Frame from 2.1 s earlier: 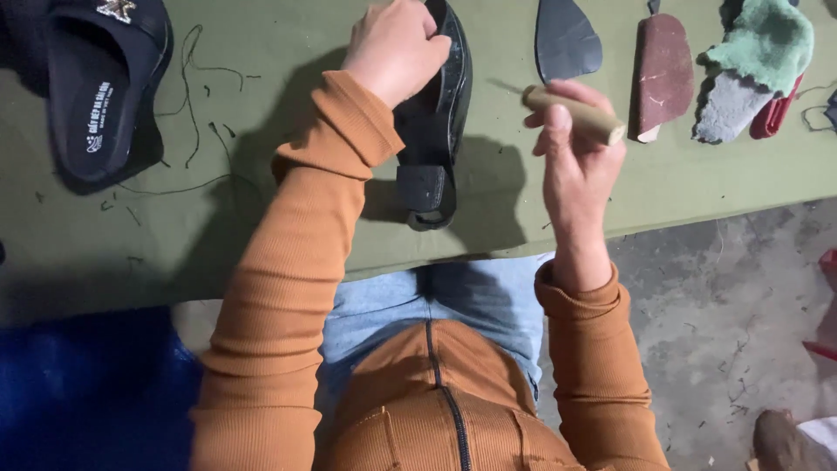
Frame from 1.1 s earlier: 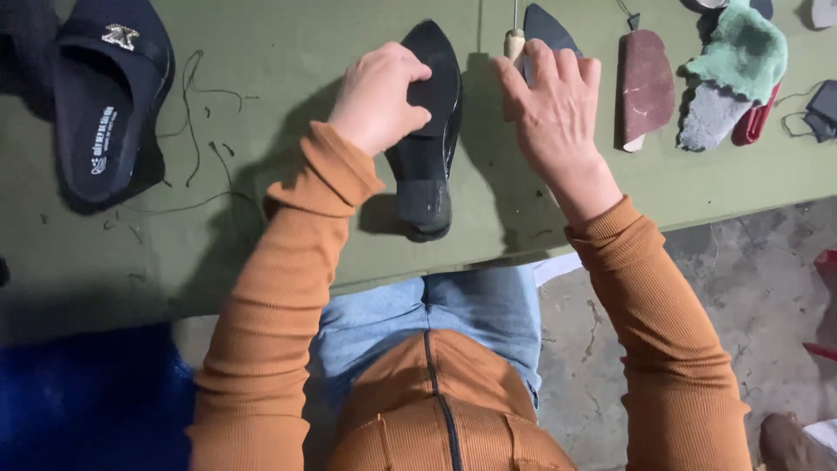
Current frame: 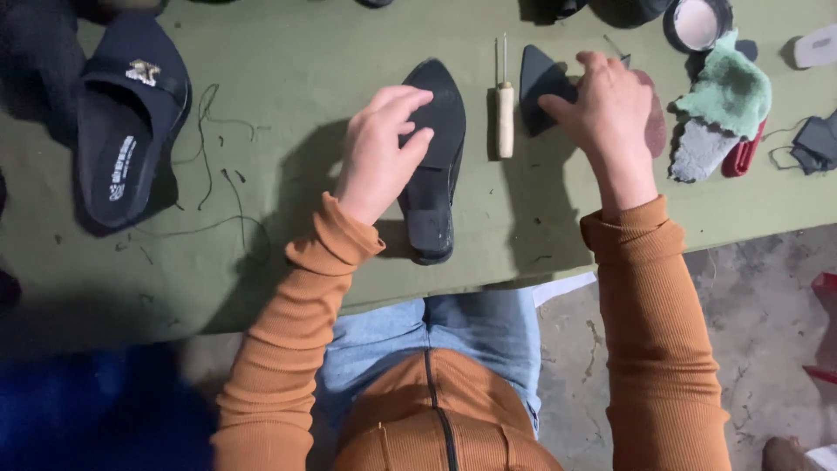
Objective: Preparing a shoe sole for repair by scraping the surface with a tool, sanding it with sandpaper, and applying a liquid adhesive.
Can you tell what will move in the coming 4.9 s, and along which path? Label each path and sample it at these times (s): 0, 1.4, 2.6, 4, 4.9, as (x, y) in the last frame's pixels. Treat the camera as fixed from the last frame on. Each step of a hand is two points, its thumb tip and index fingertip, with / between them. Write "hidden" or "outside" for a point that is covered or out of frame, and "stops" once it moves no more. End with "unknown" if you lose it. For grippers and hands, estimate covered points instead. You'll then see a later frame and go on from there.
wooden-handled awl: (505, 115) (525, 223) (502, 95) stops
dark triangular rubber sole piece: (540, 84) (540, 84) (540, 84) (561, 51) (543, 91)
left hand: (423, 131)/(433, 96) (436, 258)/(410, 218) (415, 246)/(383, 193) (400, 234)/(363, 178) (392, 228)/(362, 182)
right hand: (541, 96)/(583, 57) (516, 213)/(524, 205) (510, 96)/(521, 70) (569, 72)/(580, 53) (645, 130)/(672, 105)

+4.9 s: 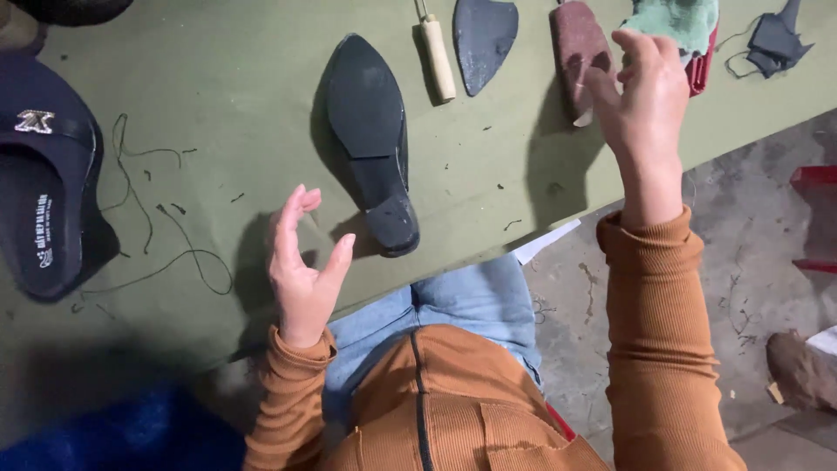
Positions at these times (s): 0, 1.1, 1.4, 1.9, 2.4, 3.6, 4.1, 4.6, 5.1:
reddish-brown sandpaper: (579, 55) (678, 25) (675, 18) (669, 8) outside (427, 140) (440, 187) (353, 99) (459, 106)
left hand: (346, 232)/(299, 192) (370, 144)/(371, 100) (376, 145)/(375, 101) (378, 147)/(375, 106) (352, 136)/(355, 98) (338, 141)/(361, 102) (343, 141)/(365, 104) (353, 157)/(334, 109) (354, 155)/(351, 105)
right hand: (593, 67)/(617, 33) (697, 9)/(710, 14) unknown

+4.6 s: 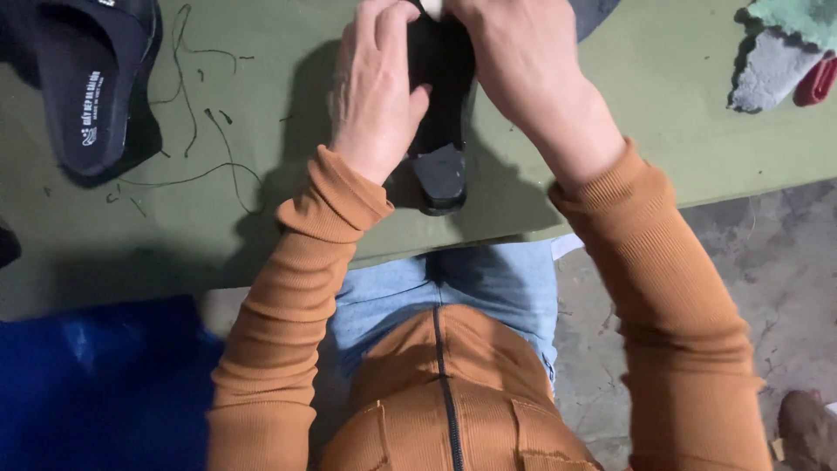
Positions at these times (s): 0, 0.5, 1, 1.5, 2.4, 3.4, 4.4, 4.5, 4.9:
black pointed heeled shoe: (442, 92) (446, 83) (449, 123) (448, 108) (442, 88) stops
reddish-brown sandpaper: (442, 8) (575, 30) (599, 85) (605, 92) (594, 89) outside (504, 7) (507, 7) (494, 7)
left hand: (418, 89)/(414, 23) (419, 86)/(431, 24) (428, 77)/(473, 63) (431, 89)/(467, 33) (431, 89)/outside (398, 88)/(426, 67) (392, 98)/(417, 57) (377, 108)/(398, 70) (392, 98)/(404, 59)
right hand: (470, 32)/(467, 37) (586, 6)/outside (622, 78)/(597, 53) (632, 94)/(610, 63) (619, 86)/(599, 57) outside (534, 1)/outside outside outside

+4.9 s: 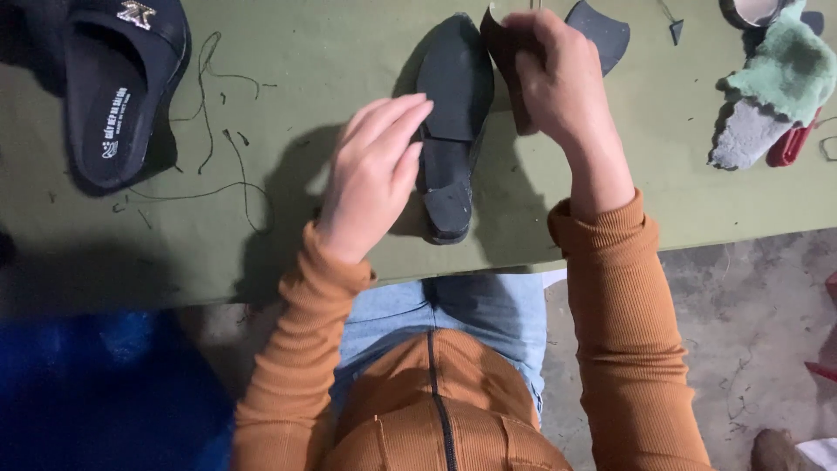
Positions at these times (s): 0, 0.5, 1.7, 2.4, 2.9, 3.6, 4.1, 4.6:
reddish-brown sandpaper: (507, 65) (522, 119) (511, 122) (448, 73) (420, 58) (527, 37) (583, 114) (532, 74)
left hand: (411, 139)/(427, 107) (434, 124)/(455, 87) (404, 86)/(436, 65) (347, 85)/(370, 54) (408, 140)/(424, 126) (450, 141)/(428, 121) (439, 124)/(438, 122) (444, 99)/(430, 108)
right hand: (536, 61)/(510, 27) (545, 125)/(523, 89) (518, 117)/(494, 125) (512, 37)/(444, 81) (409, 68)/(426, 48) (540, 25)/(512, 25) (606, 105)/(574, 82) (560, 70)/(529, 42)

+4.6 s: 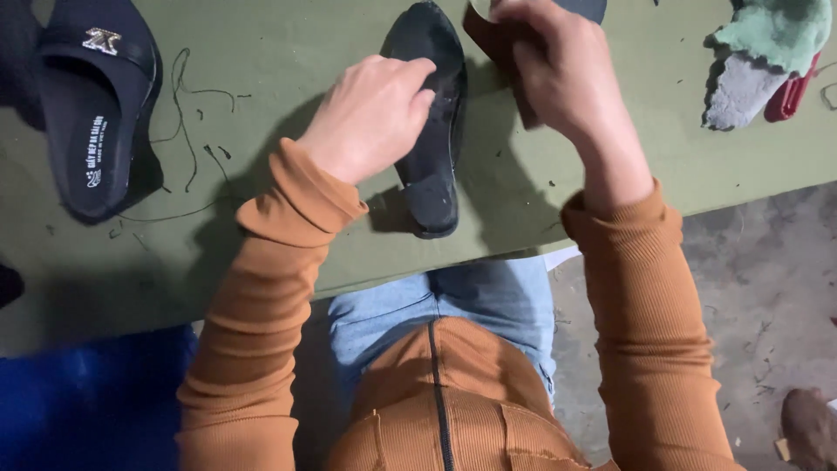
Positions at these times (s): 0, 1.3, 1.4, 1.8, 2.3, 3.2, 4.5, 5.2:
reddish-brown sandpaper: (504, 55) (546, 47) (500, 23) (489, 70) (554, 92) (522, 90) (488, 61) (461, 1)
left hand: (416, 91)/(404, 102) (424, 111)/(420, 108) (415, 111)/(420, 109) (408, 111)/(417, 114) (440, 139)/(420, 108) (408, 71)/(422, 60) (399, 70)/(411, 67) (430, 133)/(427, 100)
right hand: (532, 47)/(496, 22) (568, 34)/(537, 10) (523, 16)/(483, 6) (518, 65)/(483, 76) (581, 80)/(539, 61) (550, 81)/(519, 55) (508, 57)/(482, 32) outside

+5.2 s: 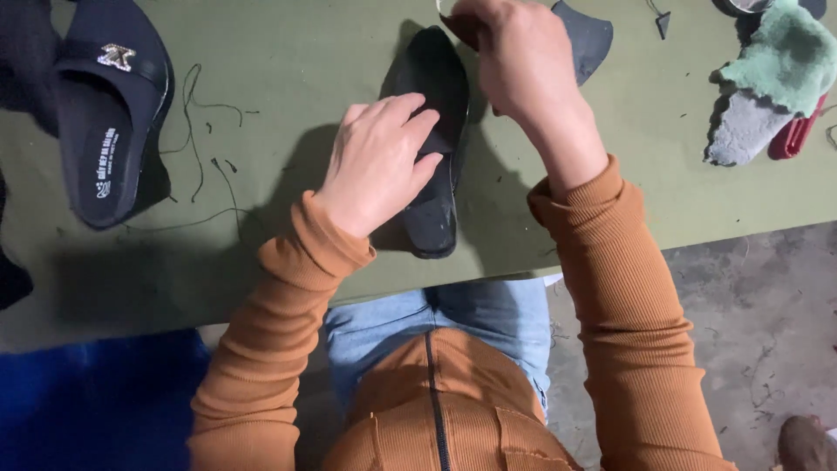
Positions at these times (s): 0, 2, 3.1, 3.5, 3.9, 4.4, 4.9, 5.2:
black pointed heeled shoe: (439, 141) (359, 173) (438, 185) (430, 151) (426, 143) (434, 145) stops
reddish-brown sandpaper: (464, 31) (373, 103) (630, 138) (620, 130) (611, 127) (505, 93) (491, 93) (458, 32)
left hand: (430, 156)/(427, 124) (366, 270)/(384, 247) (443, 156)/(430, 124) (432, 108)/(434, 98) (403, 65)/(424, 53) (433, 122)/(438, 110) (438, 142)/(442, 121) (412, 126)/(443, 120)
right hand: (488, 27)/(456, 19) (392, 89)/(374, 105) (649, 141)/(651, 103) (636, 129)/(640, 96) (628, 127)/(626, 94) (535, 87)/(514, 52) (520, 84)/(489, 67) (475, 33)/(466, 40)

